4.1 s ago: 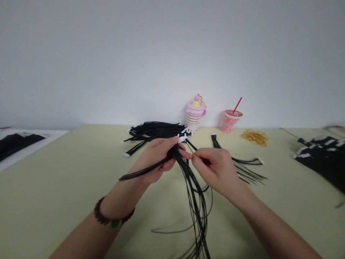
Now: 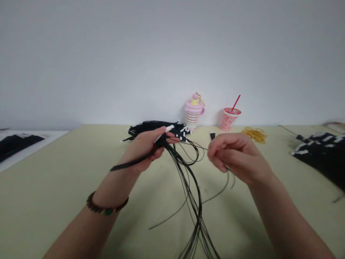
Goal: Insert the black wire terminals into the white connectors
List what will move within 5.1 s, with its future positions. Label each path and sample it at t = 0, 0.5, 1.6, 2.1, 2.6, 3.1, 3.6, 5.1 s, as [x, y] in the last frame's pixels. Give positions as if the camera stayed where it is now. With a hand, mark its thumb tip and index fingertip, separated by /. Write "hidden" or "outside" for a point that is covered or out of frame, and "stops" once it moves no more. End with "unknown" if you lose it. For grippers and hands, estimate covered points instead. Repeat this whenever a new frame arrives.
black wire harness with white connectors: [172, 151] [172, 151] [176, 153] [176, 153] [176, 153] [179, 155] [180, 158] [169, 151]
left hand: [167, 129]/[173, 137] [165, 130]/[170, 137] [171, 133]/[177, 141] [172, 132]/[177, 140] [174, 132]/[179, 142] [179, 134]/[184, 145] [181, 137]/[185, 149] [160, 127]/[165, 132]
right hand: [214, 154]/[211, 157] [261, 116]/[254, 119] [193, 154]/[193, 160] [193, 153]/[194, 161] [190, 154]/[191, 162] [191, 147]/[198, 158] [189, 149]/[194, 160] [206, 132]/[208, 139]

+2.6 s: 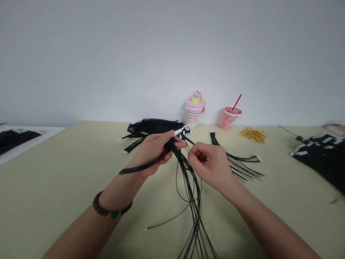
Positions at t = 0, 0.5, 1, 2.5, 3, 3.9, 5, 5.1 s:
black wire harness with white connectors: [178, 153] [181, 155] [182, 158] [170, 151] [178, 152] [181, 155] [172, 147] [173, 148]
left hand: [176, 132]/[181, 142] [181, 134]/[186, 145] [183, 137]/[187, 149] [162, 126]/[167, 131] [173, 130]/[180, 137] [178, 134]/[185, 141] [163, 125]/[167, 130] [163, 126]/[167, 130]
right hand: [192, 155]/[193, 162] [193, 147]/[200, 159] [191, 149]/[195, 161] [209, 133]/[210, 139] [195, 148]/[193, 152] [190, 152]/[189, 157] [235, 140]/[239, 132] [212, 150]/[209, 146]

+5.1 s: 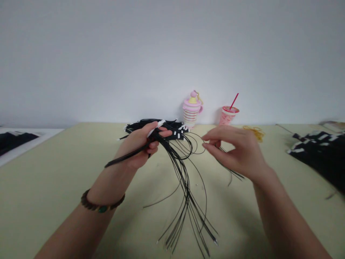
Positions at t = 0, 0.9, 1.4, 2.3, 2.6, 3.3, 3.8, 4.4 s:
black wire harness with white connectors: [169, 147] [168, 145] [176, 157] [173, 157] [173, 157] [176, 158] [168, 148] [171, 148]
left hand: [159, 125]/[163, 130] [160, 123]/[163, 127] [174, 132]/[179, 143] [172, 132]/[176, 143] [174, 132]/[177, 144] [177, 134]/[182, 146] [161, 123]/[165, 132] [163, 124]/[167, 129]
right hand: [207, 148]/[203, 144] outside [191, 156]/[190, 164] [188, 156]/[188, 164] [188, 154]/[188, 162] [186, 150]/[189, 158] [208, 135]/[204, 127] [199, 143]/[201, 140]

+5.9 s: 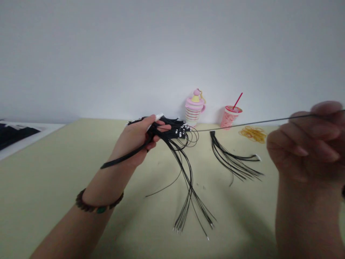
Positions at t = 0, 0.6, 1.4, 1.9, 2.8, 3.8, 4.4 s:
black wire harness with white connectors: [167, 141] [174, 151] [175, 151] [178, 154] [179, 155] [175, 158] [167, 157]
left hand: [158, 118]/[163, 124] [173, 125]/[177, 136] [174, 126]/[179, 137] [180, 131]/[184, 143] [183, 135]/[184, 149] [179, 138]/[179, 149] [165, 141]/[165, 145]
right hand: [308, 114]/[285, 114] [194, 154]/[200, 165] [193, 151]/[197, 163] [190, 148]/[196, 160] [186, 145]/[189, 153] [182, 146]/[183, 151] [184, 146]/[186, 147]

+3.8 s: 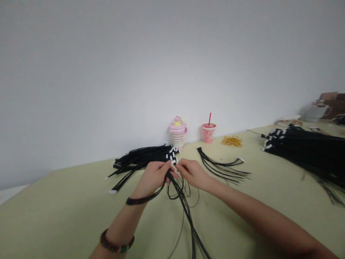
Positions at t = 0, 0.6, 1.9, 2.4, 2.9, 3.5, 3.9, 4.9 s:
black wire harness with white connectors: [174, 181] [165, 185] [171, 182] [172, 184] [173, 184] [172, 189] [175, 186] [180, 185]
left hand: [173, 161]/[175, 172] [160, 169]/[160, 173] [161, 166]/[163, 170] [161, 168]/[162, 171] [157, 173]/[161, 172] [160, 176]/[163, 176] [161, 176]/[165, 175] [175, 177]/[177, 178]
right hand: [177, 168]/[179, 173] [179, 169]/[181, 169] [205, 171]/[195, 160] unknown

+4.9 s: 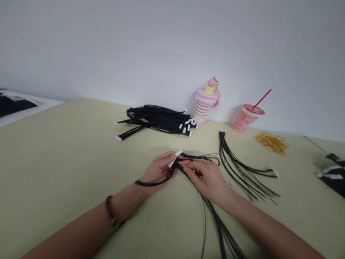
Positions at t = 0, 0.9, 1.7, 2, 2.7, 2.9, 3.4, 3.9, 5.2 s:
black wire harness with white connectors: [182, 169] [180, 165] [183, 171] [183, 175] [184, 178] [185, 179] [184, 172] stops
left hand: [179, 156]/[182, 158] [172, 151]/[176, 152] [177, 156]/[182, 160] [177, 157]/[182, 163] [179, 159]/[184, 165] [181, 160]/[185, 168] [178, 154]/[182, 161] [175, 153]/[180, 156] [182, 157]/[186, 161]
right hand: [185, 168]/[182, 170] [256, 132]/[246, 135] [198, 164]/[198, 170] [191, 167]/[193, 174] [188, 166]/[190, 172] [188, 167]/[189, 174] [211, 148]/[207, 149] [203, 156]/[201, 156] [190, 169]/[187, 170]

